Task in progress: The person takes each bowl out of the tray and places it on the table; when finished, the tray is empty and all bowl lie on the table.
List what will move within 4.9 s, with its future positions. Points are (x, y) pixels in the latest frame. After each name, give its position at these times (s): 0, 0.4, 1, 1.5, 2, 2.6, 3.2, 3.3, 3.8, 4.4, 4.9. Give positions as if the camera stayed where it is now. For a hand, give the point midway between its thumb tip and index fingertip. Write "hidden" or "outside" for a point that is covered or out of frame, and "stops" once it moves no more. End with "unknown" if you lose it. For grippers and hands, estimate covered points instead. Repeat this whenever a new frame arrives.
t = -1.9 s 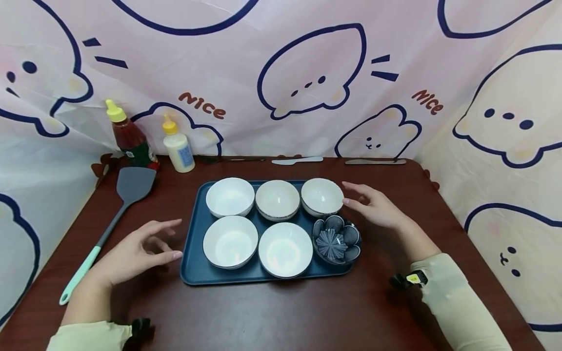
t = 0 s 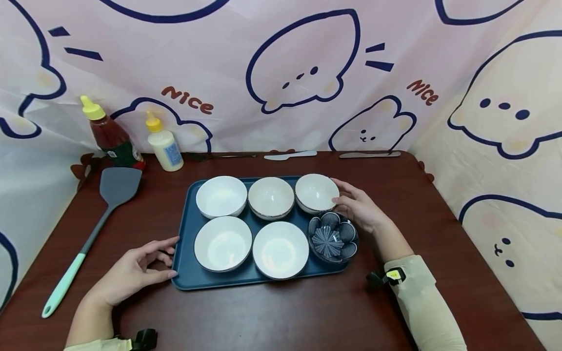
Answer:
small cream patterned bowl: (317, 193) (321, 188) (346, 172) stops
dark blue flower-pattern bowl: (333, 238) (333, 238) (333, 238) (333, 238) (333, 238) (333, 238) (333, 238) (333, 238) (333, 238) (333, 238) (347, 221)
right hand: (326, 189) (330, 185) (354, 173) (353, 176) (352, 175) (355, 174) (355, 186) (350, 193) (329, 218) (335, 220) (354, 208)

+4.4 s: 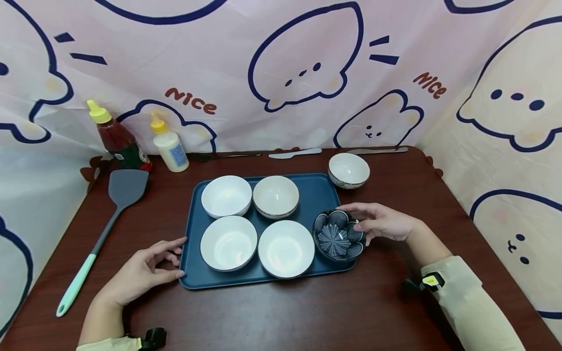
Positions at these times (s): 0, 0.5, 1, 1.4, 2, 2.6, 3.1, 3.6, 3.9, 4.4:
dark blue flower-pattern bowl: (339, 236) (352, 219) (380, 196) (396, 177) (391, 167) (389, 169) stops
right hand: (341, 218) (360, 206) (390, 188) (407, 173) (402, 164) (399, 169) (399, 170) (409, 174) (401, 177) (369, 186)

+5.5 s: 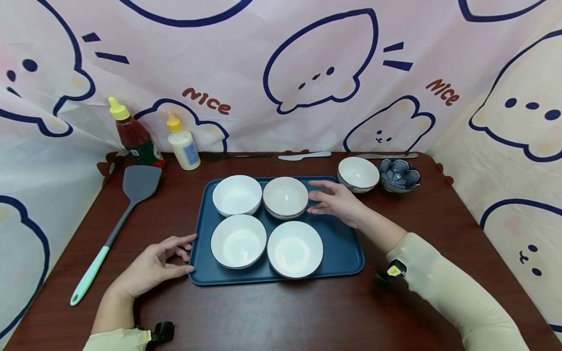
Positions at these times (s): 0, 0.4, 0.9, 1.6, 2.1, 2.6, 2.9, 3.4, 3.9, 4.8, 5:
beige bowl with brown rim: (285, 198) (285, 198) (286, 198) (310, 193) (340, 201) (364, 209) (372, 208) stops
right hand: (304, 188) (298, 189) (298, 189) (322, 187) (351, 193) (372, 200) (379, 200) stops

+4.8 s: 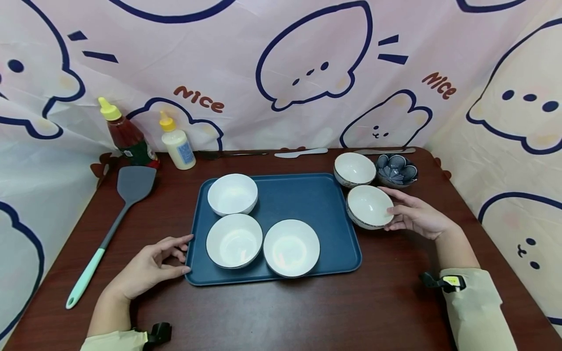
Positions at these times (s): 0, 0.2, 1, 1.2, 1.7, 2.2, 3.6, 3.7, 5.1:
white ribbed bowl with dark rim: (292, 248) (292, 248) (292, 248) (292, 248) (292, 248) (292, 248) (322, 235) (336, 234) (424, 196)
right hand: (378, 199) (379, 198) (379, 188) (362, 195) (318, 214) (296, 222) (329, 218) (343, 217) (437, 192)

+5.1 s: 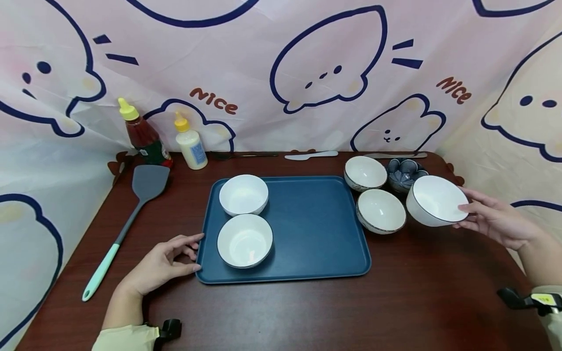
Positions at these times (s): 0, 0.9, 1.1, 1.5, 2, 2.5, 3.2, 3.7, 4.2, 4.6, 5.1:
white ribbed bowl with dark rim: (437, 201) (430, 213) stops
right hand: (450, 198) (442, 209) (441, 209) (451, 204) (448, 199) (412, 202) (352, 206) (311, 197) (282, 189) (264, 189) (257, 186)

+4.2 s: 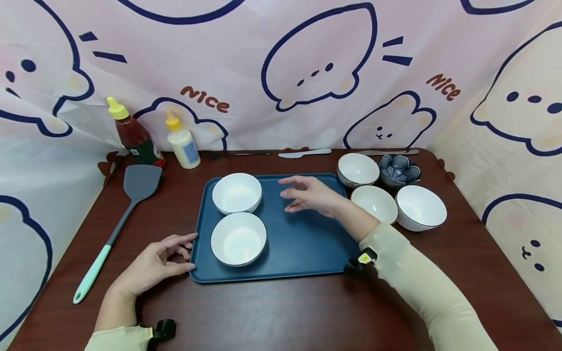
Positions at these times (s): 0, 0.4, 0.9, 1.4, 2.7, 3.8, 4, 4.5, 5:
white bowl with pale rim: (237, 193) (237, 193) (236, 193) (250, 188) (311, 218) (375, 248) (383, 248) (390, 253) (394, 255)
right hand: (275, 187) (257, 188) (250, 185) (264, 181) (326, 210) (384, 230) (392, 231) (397, 236) (401, 239)

